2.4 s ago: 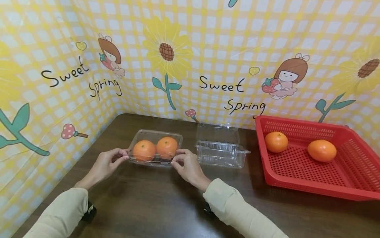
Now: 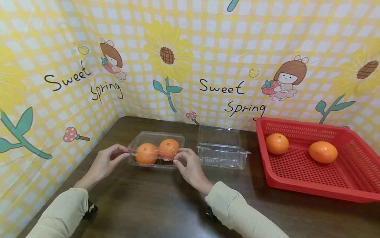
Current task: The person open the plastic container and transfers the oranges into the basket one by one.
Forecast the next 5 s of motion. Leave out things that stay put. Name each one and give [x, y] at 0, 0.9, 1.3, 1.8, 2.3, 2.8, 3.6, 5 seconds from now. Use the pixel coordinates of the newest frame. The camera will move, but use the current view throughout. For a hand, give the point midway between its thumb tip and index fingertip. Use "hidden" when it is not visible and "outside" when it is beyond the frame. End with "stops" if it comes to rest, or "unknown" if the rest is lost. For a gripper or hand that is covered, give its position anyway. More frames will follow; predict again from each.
left hand: [124, 153] [123, 133] [126, 121] [131, 111] [131, 105] [133, 104] [136, 108] [136, 115]
right hand: [168, 160] [170, 141] [172, 131] [176, 120] [177, 114] [178, 112] [178, 112] [178, 121]

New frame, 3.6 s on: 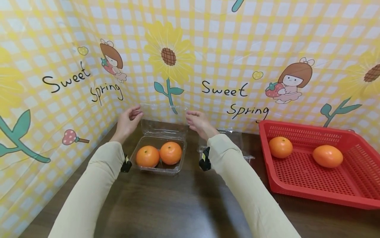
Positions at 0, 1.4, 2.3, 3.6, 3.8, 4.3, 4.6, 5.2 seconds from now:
left hand: [136, 110] [136, 117] [138, 124] [132, 134] [132, 138] [130, 144] [130, 147] [133, 148]
right hand: [180, 114] [180, 123] [178, 127] [168, 130] [168, 132] [164, 137] stops

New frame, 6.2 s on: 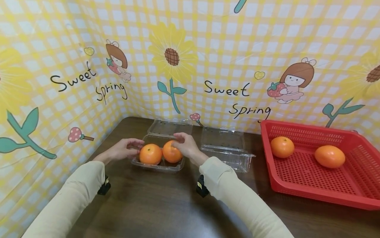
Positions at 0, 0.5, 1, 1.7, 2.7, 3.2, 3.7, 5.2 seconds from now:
right hand: [167, 139] [166, 141] [165, 145] [165, 147] [164, 147] [164, 148] [164, 148] [163, 143]

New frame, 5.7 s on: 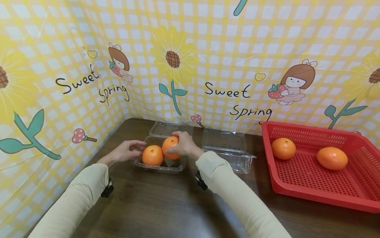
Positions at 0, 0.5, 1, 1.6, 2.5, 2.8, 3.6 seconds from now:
orange: [173, 147] [172, 148] [171, 143] [175, 130] [227, 121] [243, 122] [288, 133]
right hand: [164, 142] [163, 142] [162, 138] [167, 123] [219, 114] [236, 114] [281, 122]

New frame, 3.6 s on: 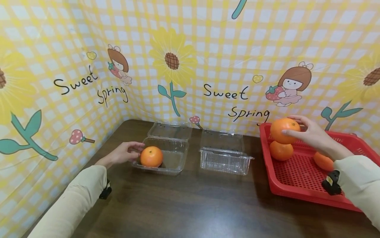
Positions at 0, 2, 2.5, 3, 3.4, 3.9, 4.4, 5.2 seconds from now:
orange: [285, 131] [311, 148] [310, 151] [308, 154] [285, 178] stops
right hand: [279, 123] [301, 143] unknown

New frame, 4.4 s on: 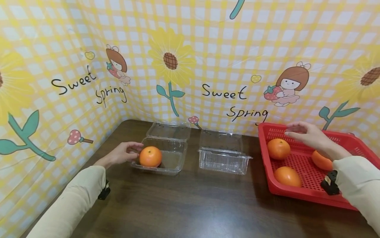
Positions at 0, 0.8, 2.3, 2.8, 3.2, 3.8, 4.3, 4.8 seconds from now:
right hand: [278, 129] [245, 124] [184, 130] [166, 130] [156, 131] [148, 136] [147, 143] [149, 143]

